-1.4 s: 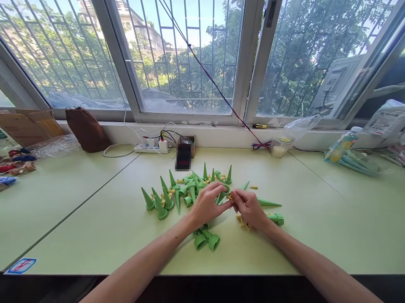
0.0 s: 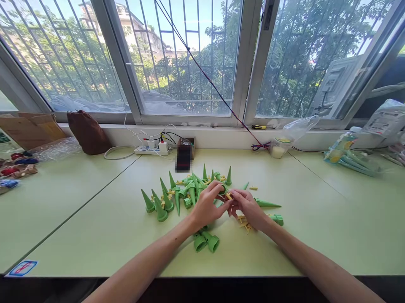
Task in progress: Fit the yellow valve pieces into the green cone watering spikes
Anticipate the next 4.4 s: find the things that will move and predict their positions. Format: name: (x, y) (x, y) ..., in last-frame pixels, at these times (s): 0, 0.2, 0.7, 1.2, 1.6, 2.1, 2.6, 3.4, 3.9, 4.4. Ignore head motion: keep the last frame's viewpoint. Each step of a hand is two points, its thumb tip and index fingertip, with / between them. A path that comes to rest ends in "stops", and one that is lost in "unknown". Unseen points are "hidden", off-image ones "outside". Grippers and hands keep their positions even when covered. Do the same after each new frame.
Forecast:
green cone watering spike: (221, 192) (222, 190) (227, 185) (231, 187) (231, 188) (229, 188) stops
left hand: (231, 201)/(227, 198) (231, 199)/(228, 194) (226, 190)/(227, 187) (227, 193)/(230, 188) (227, 194)/(231, 191) (227, 192)/(230, 195) (228, 191)/(227, 200) (228, 192)/(231, 193) (228, 190)/(231, 192) (228, 194)/(233, 191)
right hand: (230, 190)/(228, 201) (231, 189)/(229, 199) (233, 191)/(232, 201) (232, 189)/(237, 199) (231, 191)/(238, 198) (231, 189)/(236, 201) (231, 192)/(235, 204) (230, 190)/(237, 199) (232, 187)/(235, 199) (248, 177)/(245, 183)

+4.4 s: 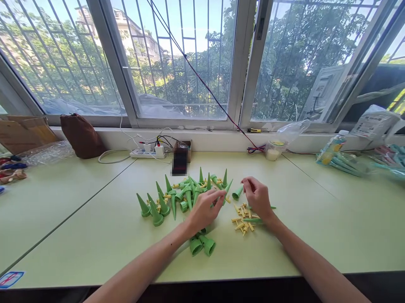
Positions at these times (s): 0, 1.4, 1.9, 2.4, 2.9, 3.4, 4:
green cone watering spike: (225, 193) (223, 209) stops
left hand: (224, 197)/(229, 194) (218, 194)/(216, 204) (219, 195)/(217, 205) stops
right hand: (243, 179)/(241, 186) (226, 198)/(223, 200) (220, 201)/(218, 203) (221, 200)/(219, 205) (221, 202)/(218, 207) stops

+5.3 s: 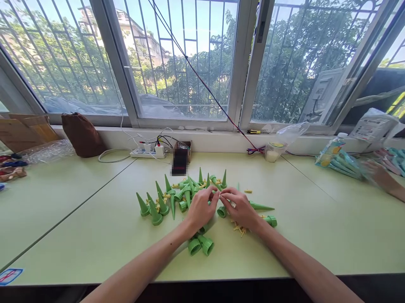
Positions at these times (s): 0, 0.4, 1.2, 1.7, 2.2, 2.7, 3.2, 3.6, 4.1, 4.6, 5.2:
left hand: (219, 193)/(220, 194) (221, 195)/(223, 191) (222, 197)/(224, 191) (224, 205)/(225, 202) (225, 208)/(226, 209) (226, 211)/(226, 211) (226, 211)/(227, 209) stops
right hand: (221, 198)/(217, 202) (222, 199)/(217, 200) (225, 195)/(224, 197) (228, 192)/(227, 192) stops

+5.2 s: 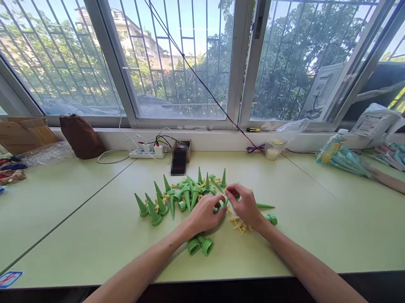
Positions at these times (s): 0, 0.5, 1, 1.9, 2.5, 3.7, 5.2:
green cone watering spike: (224, 205) (224, 204) (224, 204) (224, 204) (224, 204) (223, 189) (221, 184)
yellow valve piece: (228, 211) (229, 211) (229, 211) (229, 211) (229, 210) (227, 194) (226, 189)
left hand: (225, 209)/(225, 206) (225, 209)/(225, 206) (225, 209)/(225, 207) (225, 209)/(226, 208) (225, 209)/(225, 207) (221, 194)/(221, 189) (220, 193)/(222, 186)
right hand: (227, 192)/(226, 194) (227, 192)/(226, 194) (227, 192)/(225, 195) (227, 192)/(225, 195) (227, 192)/(225, 194) (232, 187)/(228, 188) (234, 185)/(232, 188)

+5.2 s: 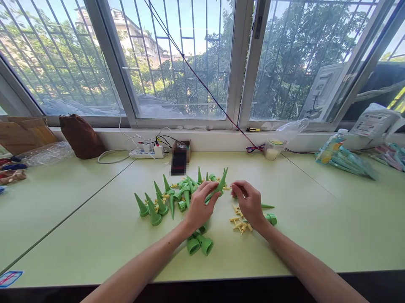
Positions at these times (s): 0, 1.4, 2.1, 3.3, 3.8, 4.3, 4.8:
right hand: (234, 185)/(232, 188) (225, 191)/(224, 194) (225, 193)/(224, 196) (224, 194)/(224, 194) (224, 194)/(224, 195) (225, 193)/(227, 201) (224, 194)/(224, 195)

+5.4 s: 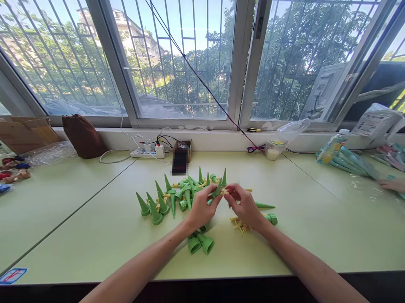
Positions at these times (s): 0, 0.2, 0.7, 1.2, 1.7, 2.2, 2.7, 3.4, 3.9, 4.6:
right hand: (226, 193)/(225, 195) (225, 194)/(226, 196) (225, 195)/(225, 194) (226, 193)/(227, 202) (225, 197)/(226, 203) (224, 195)/(224, 200) (226, 195)/(227, 203) (225, 196)/(227, 204) (226, 196)/(228, 206) (223, 197)/(223, 200)

